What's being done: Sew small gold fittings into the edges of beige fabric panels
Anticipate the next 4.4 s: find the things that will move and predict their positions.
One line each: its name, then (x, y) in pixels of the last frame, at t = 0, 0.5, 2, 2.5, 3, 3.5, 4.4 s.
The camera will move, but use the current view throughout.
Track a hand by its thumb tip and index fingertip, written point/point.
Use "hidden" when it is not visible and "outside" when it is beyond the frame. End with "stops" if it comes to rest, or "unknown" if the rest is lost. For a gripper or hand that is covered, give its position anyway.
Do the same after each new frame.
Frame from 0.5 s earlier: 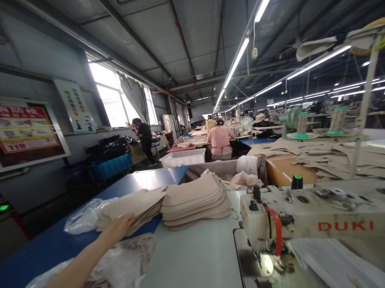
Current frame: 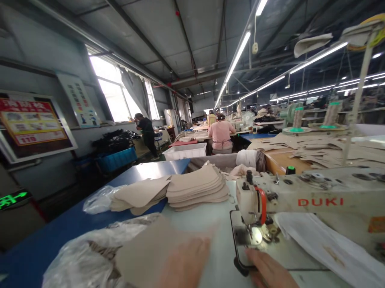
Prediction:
beige fabric panel: (161, 254) (203, 285) (205, 254) (208, 247) (206, 245) (199, 269) (199, 269)
small gold ring fitting: hidden hidden hidden hidden hidden (288, 267) (268, 269)
left hand: (195, 252)/(206, 246) (183, 283)/(190, 275) (220, 249)/(220, 249) (233, 241)/(233, 241) (234, 242)/(235, 243) (256, 272)/(266, 276) (255, 272)/(262, 278)
right hand: (256, 276)/(242, 256) outside/(243, 287) (265, 280)/(249, 264) (330, 242)/(326, 246) (329, 241)/(319, 241) (291, 264)/(287, 265) (270, 272)/(266, 272)

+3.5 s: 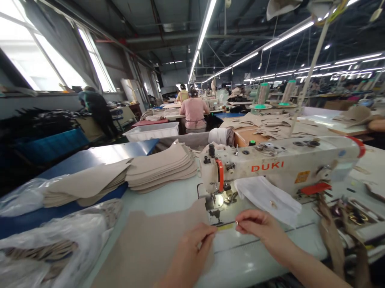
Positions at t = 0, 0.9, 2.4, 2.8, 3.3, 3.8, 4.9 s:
beige fabric panel: (153, 248) (153, 248) (153, 248) (153, 248) (153, 248) (153, 248) (161, 249)
small gold ring fitting: (237, 223) (220, 229) (216, 245) (213, 253) (218, 248) (218, 245) (226, 227)
short beige fabric tab: (215, 230) (215, 230) (212, 247) (212, 252) (215, 246) (216, 244) (222, 228)
left hand: (212, 234)/(220, 234) (210, 234)/(216, 237) (219, 245)/(214, 246) (207, 259)/(208, 258) (210, 254)/(207, 252) (216, 246)/(212, 246) (202, 216)/(206, 209)
right hand: (239, 220)/(237, 221) (221, 232)/(220, 232) (215, 244)/(217, 244) (214, 266)/(214, 253) (221, 252)/(222, 254) (219, 247)/(224, 247) (226, 230)/(226, 233)

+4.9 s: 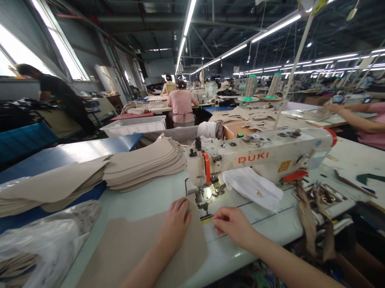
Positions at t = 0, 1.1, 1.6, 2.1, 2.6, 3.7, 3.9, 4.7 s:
beige fabric panel: (146, 250) (146, 259) (147, 259) (146, 261) (147, 257) (146, 258) (146, 258) (148, 260)
small gold ring fitting: (214, 220) (197, 203) hidden hidden hidden hidden hidden hidden
short beige fabric tab: (209, 221) (196, 202) (199, 204) hidden hidden hidden hidden hidden
left hand: (190, 211)/(194, 204) (196, 208)/(199, 213) (196, 208)/(200, 212) (197, 208)/(200, 213) (198, 208)/(200, 213) (199, 207)/(201, 213) (199, 208)/(201, 214) (199, 211)/(203, 210)
right hand: (214, 222)/(214, 225) (199, 206)/(199, 209) (206, 212)/(205, 214) (216, 227)/(211, 224) (203, 228)/(203, 227) (203, 230)/(202, 230) (203, 229)/(202, 230) (203, 221)/(200, 218)

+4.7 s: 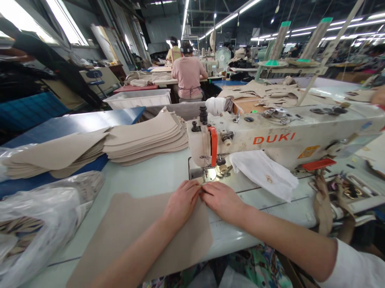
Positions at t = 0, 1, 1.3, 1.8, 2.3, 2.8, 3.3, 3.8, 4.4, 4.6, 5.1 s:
beige fabric panel: (146, 234) (158, 211) (158, 209) (158, 208) (158, 205) (158, 207) (155, 212) (155, 209) (155, 205) stops
left hand: (200, 190)/(204, 190) (205, 180)/(209, 180) (205, 180)/(209, 180) (205, 178)/(208, 179) (205, 177)/(208, 178) (204, 177)/(209, 177) (203, 183)/(207, 177) stops
right hand: (203, 200)/(201, 197) (209, 189)/(208, 188) (208, 188)/(208, 188) (209, 185)/(207, 186) (209, 184)/(209, 187) (208, 184)/(208, 185) (207, 192)/(207, 191) stops

